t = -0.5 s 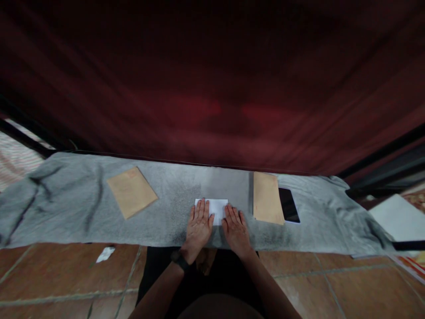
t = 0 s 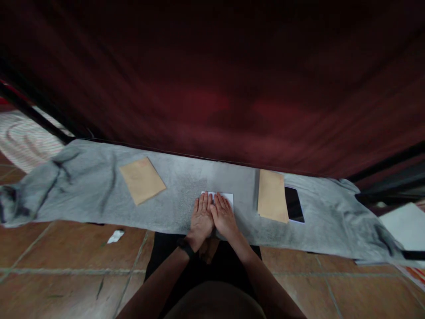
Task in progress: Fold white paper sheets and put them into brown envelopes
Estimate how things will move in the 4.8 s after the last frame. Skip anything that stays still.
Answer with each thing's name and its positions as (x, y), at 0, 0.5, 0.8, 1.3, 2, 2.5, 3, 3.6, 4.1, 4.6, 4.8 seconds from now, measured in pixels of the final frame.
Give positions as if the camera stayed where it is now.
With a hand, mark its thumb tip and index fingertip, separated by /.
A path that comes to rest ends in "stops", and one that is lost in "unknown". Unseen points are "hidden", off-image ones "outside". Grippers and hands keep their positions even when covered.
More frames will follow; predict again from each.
brown envelope: (143, 180) (143, 180) (143, 180) (143, 180) (143, 180) (143, 180) (143, 180) (177, 200) (184, 213) (193, 212) (192, 211)
left hand: (210, 211)/(212, 197) (215, 210)/(212, 196) (215, 210)/(212, 196) (230, 212)/(231, 199) (210, 209)/(207, 196) (204, 211)/(202, 197) (145, 204)/(147, 199) (191, 220)/(194, 220) (191, 235)/(197, 201) (201, 225)/(207, 200) (202, 223)/(207, 197)
right hand: (214, 208)/(214, 197) (223, 209)/(224, 197) (230, 209)/(231, 197) (233, 210)/(231, 198) (228, 209)/(229, 197) (227, 217)/(229, 204) (225, 217)/(227, 204) (200, 206)/(197, 201) (209, 219)/(204, 213) (223, 211)/(221, 209) (228, 210)/(227, 204)

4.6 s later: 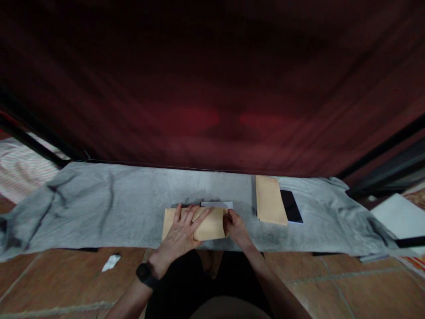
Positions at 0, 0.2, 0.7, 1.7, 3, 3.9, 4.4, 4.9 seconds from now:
folded white paper sheet: (218, 206) (218, 206) (218, 206) (215, 219) hidden (222, 208) hidden hidden
brown envelope: (195, 224) (194, 223) (199, 225) (165, 246) (181, 240) (189, 225) (193, 223) (196, 217)
left hand: (204, 237)/(208, 210) (204, 234)/(207, 208) (207, 242)/(212, 212) (172, 255)/(168, 226) (196, 244)/(191, 217) (198, 237)/(199, 209) (201, 236)/(205, 208) (201, 232)/(209, 205)
right hand: (225, 220)/(222, 218) (229, 218)/(227, 213) (219, 225)/(215, 220) (221, 209)/(220, 208) unknown

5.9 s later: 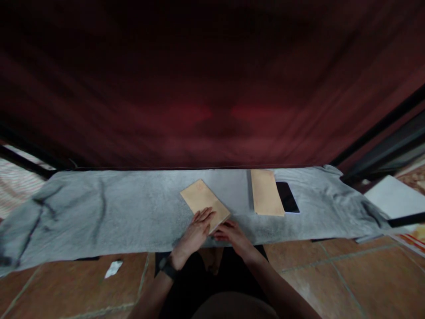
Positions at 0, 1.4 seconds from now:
left hand: (205, 226)/(216, 214) (215, 243)/(217, 226)
right hand: (216, 225)/(215, 225) (222, 236)/(218, 220)

